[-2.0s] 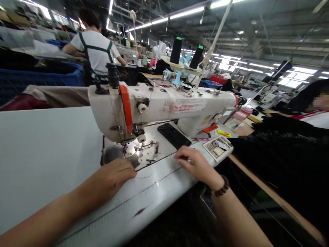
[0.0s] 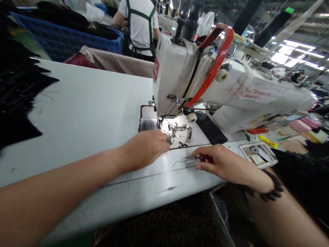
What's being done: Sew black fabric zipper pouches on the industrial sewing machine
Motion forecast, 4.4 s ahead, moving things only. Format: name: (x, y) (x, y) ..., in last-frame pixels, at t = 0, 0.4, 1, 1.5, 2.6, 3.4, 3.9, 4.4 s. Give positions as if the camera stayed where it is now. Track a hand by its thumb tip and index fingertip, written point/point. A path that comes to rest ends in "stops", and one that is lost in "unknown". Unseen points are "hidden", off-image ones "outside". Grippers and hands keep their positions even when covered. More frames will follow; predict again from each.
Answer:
small black-handled scissors: (194, 161) (221, 157) hidden hidden hidden hidden hidden hidden
left hand: (168, 148)/(166, 153) (147, 130)/(148, 134) (156, 124)/(158, 128) (155, 122)/(155, 128) (153, 122)/(154, 128) (154, 122)/(155, 127) stops
right hand: (198, 163)/(194, 160) (238, 140)/(233, 139) (173, 123)/(173, 125) (170, 120)/(175, 125) (172, 123)/(173, 123) (173, 123)/(173, 121) (166, 123)/(168, 125) (164, 125)/(166, 127)

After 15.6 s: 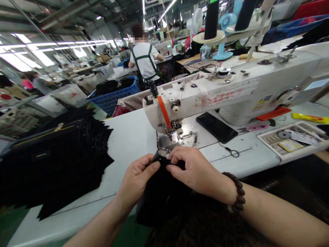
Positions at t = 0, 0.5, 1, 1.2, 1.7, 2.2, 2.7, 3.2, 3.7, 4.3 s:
black fabric zipper pouch: (163, 193) (160, 191) (159, 190) (159, 191) (139, 188) (141, 185) (147, 173) (150, 169) (151, 169) (155, 154)
left hand: (159, 165)/(164, 163) (158, 162)/(160, 158) (158, 159)/(162, 157) (158, 157)/(161, 157) (145, 152)/(144, 158) (151, 147)/(149, 153) (161, 145)/(162, 149) (164, 144)/(165, 146) (162, 143)/(161, 146) (165, 133)/(167, 132)
right hand: (170, 167)/(175, 172) (163, 160)/(164, 164) (165, 159)/(166, 165) (164, 158)/(165, 164) (167, 167)/(170, 171) (167, 168)/(169, 163) (174, 163)/(169, 164) (172, 162)/(174, 162) (173, 162)/(174, 164) (175, 150)/(174, 153)

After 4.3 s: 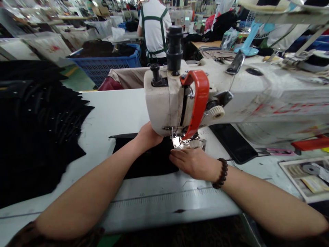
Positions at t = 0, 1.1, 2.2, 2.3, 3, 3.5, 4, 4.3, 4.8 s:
black fabric zipper pouch: (147, 158) (147, 159) (148, 160) (149, 159) (148, 158) (147, 159) (148, 157) (148, 154) (140, 146)
left hand: (164, 130)/(166, 129) (165, 132)/(167, 133) (166, 132)/(168, 133) (166, 132)/(168, 133) (166, 131)/(169, 131) (166, 131)/(170, 130) (165, 131)/(167, 133) (163, 129)/(165, 130) (167, 165)/(169, 147)
right hand: (175, 161)/(172, 161) (175, 165)/(174, 165) (175, 167)/(173, 167) (175, 167)/(173, 166) (175, 166)/(172, 165) (174, 167)/(171, 165) (174, 165)/(171, 162) (175, 160)/(171, 158) (192, 164)/(182, 154)

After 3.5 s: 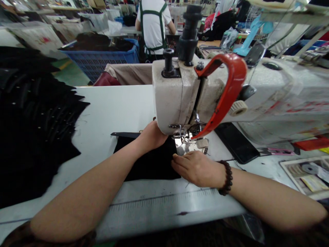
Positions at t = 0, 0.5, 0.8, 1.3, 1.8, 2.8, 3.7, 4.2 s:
black fabric zipper pouch: (148, 158) (148, 157) (149, 154) (140, 146) (141, 148) stops
left hand: (167, 129)/(171, 129) (166, 130)/(168, 132) (164, 128)/(166, 129) (169, 165)/(171, 146) (171, 168)/(173, 159) (170, 170)/(173, 163) (169, 171)/(175, 167) (170, 171)/(175, 167)
right hand: (177, 167)/(173, 165) (177, 165)/(173, 162) (177, 159)/(172, 158) (194, 164)/(184, 154) (180, 144)/(182, 138) (185, 183)/(181, 174) (179, 186)/(180, 173) (184, 193)/(184, 183)

